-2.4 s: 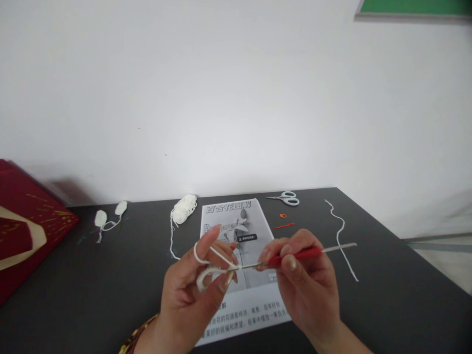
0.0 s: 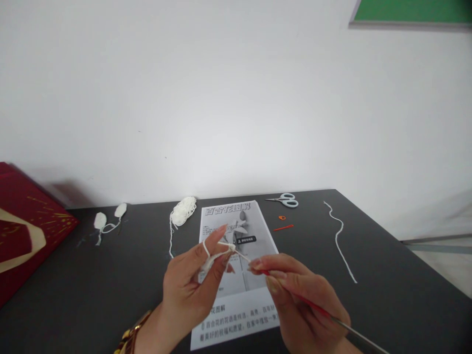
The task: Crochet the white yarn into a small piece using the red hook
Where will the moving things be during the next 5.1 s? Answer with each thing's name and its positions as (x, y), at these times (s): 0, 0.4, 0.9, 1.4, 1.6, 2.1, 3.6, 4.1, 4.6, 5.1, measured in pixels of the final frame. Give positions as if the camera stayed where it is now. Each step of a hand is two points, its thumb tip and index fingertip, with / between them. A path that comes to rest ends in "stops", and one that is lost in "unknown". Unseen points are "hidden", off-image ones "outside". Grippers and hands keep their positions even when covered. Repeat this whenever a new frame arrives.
red-handled crochet hook: (296, 293) (277, 287) (288, 302) (286, 301) (285, 301) (281, 296) (271, 251) (271, 252) (282, 259) (289, 261)
small white crocheted yarn piece: (231, 249) (233, 243) (229, 243) (229, 244) (229, 243) (226, 241) (235, 256) (236, 260) stops
left hand: (226, 260)/(226, 229) (227, 254)/(227, 224) (229, 247)/(216, 217) (230, 246)/(216, 218) (230, 246)/(216, 217) (227, 247)/(218, 221) (234, 255)/(228, 220) (235, 260)/(221, 216) (230, 265)/(223, 223) (229, 265)/(226, 225)
right hand: (272, 284)/(278, 282) (267, 284)/(262, 276) (267, 286)/(263, 281) (266, 283)/(257, 282) (264, 284)/(255, 280) (252, 279)/(247, 274) (253, 253)/(252, 250) (255, 251)/(254, 252) (260, 258)/(260, 259) (266, 257)/(264, 260)

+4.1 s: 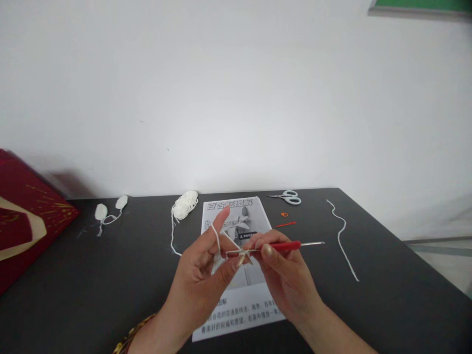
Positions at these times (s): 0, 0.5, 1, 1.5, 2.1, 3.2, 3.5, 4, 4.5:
red-handled crochet hook: (280, 247) (293, 255) (301, 257) (308, 263) (309, 266) (293, 279) (293, 266) (279, 302) (286, 251)
small white crocheted yarn piece: (243, 255) (241, 256) (240, 256) (239, 254) (239, 254) (237, 248) (238, 247) (236, 247) (235, 244)
left hand: (242, 255)/(227, 209) (236, 260)/(230, 216) (235, 259)/(232, 218) (234, 257)/(226, 213) (234, 258)/(229, 216) (238, 246)/(241, 227) (240, 246)/(236, 217) (241, 244)/(236, 216) (234, 242)/(220, 206)
right hand: (263, 246)/(262, 246) (269, 253)/(270, 254) (276, 252)/(273, 255) (278, 255)/(275, 262) (275, 257)/(275, 264) (259, 265)/(255, 263) (262, 257)/(260, 261) (250, 277)/(244, 275) (259, 250)/(258, 247)

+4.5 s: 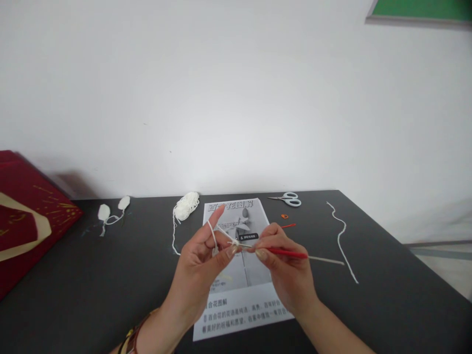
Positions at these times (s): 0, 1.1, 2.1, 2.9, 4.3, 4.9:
red-handled crochet hook: (285, 253) (262, 274) (282, 260) (293, 243) (270, 236) (257, 272)
small white crocheted yarn piece: (235, 245) (232, 244) (233, 244) (238, 255) (236, 245) (230, 245)
left hand: (235, 243)/(221, 208) (234, 240)/(213, 204) (236, 241)/(210, 203) (238, 253)/(227, 208) (240, 246)/(226, 210) (233, 241)/(227, 212)
right hand: (259, 252)/(258, 248) (252, 270)/(239, 262) (265, 257)/(262, 253) (283, 236)/(278, 247) (267, 227)/(258, 230) (253, 280)/(240, 267)

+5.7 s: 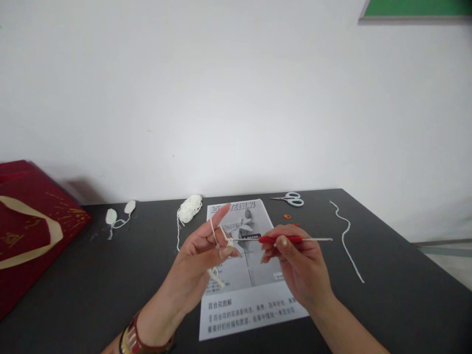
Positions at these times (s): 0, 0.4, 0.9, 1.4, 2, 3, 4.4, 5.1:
red-handled crochet hook: (280, 240) (283, 239) (288, 242) (266, 234) (263, 236) (263, 236) (272, 238) (287, 239)
small white crocheted yarn piece: (230, 246) (229, 249) (227, 254) (239, 251) (237, 245) (237, 246) (242, 264) (241, 265)
left hand: (230, 248)/(226, 209) (227, 251)/(228, 210) (225, 257)/(234, 217) (241, 252)/(242, 224) (242, 247)/(243, 225) (243, 245)/(226, 209) (248, 266)/(243, 222) (247, 268)/(245, 224)
right hand: (277, 236)/(272, 237) (281, 236)/(276, 237) (286, 241)/(280, 241) (267, 225)/(261, 232) (263, 227)/(258, 232) (262, 227)/(257, 232) (270, 226)/(265, 237) (285, 231)/(282, 243)

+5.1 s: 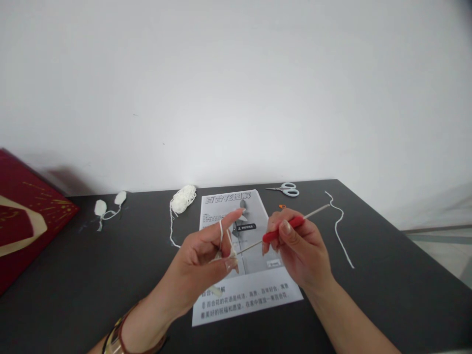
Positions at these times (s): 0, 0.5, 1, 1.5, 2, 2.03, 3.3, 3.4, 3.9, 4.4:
red-handled crochet hook: (282, 229) (277, 227) (255, 235) (273, 227) (290, 240) (291, 242) (284, 248) (281, 245) (284, 233) (256, 231)
small white crocheted yarn piece: (233, 257) (232, 258) (235, 254) (236, 260) (233, 256) (232, 256) (227, 236) (227, 237) (228, 239) (235, 245)
left hand: (240, 259)/(238, 214) (240, 260)/(238, 214) (240, 259)/(237, 211) (241, 263)/(240, 212) (239, 257)/(238, 213) (239, 256)/(237, 213) (231, 238)/(230, 238) (233, 240)/(231, 235) (234, 240)/(229, 214) (237, 245)/(231, 210)
right hand: (281, 221)/(277, 233) (274, 218)/(270, 229) (253, 222)/(253, 232) (273, 216)/(270, 228) (289, 236)/(279, 242) (288, 239)/(279, 243) (273, 248)/(266, 244) (276, 243)/(268, 242) (283, 225)/(273, 231) (256, 217)/(255, 228)

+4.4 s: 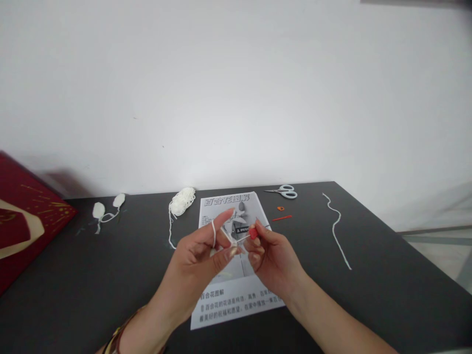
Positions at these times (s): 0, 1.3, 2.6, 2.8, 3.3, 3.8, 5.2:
red-handled crochet hook: (255, 232) (250, 236) (258, 258) (259, 254) (263, 238) (255, 240) (273, 231)
small white crocheted yarn piece: (235, 246) (229, 242) (227, 244) (230, 244) (234, 248) (242, 262) (239, 265)
left hand: (237, 245)/(231, 212) (231, 244)/(225, 205) (229, 246)/(230, 206) (231, 249)/(229, 205) (234, 248)/(223, 198) (241, 262)/(235, 206) (240, 269)/(238, 214)
right hand: (255, 219)/(254, 230) (245, 238)/(238, 233) (232, 252)/(245, 242) (230, 255)/(243, 241) (259, 236)/(254, 229) (257, 229)/(254, 235) (274, 223)/(273, 232)

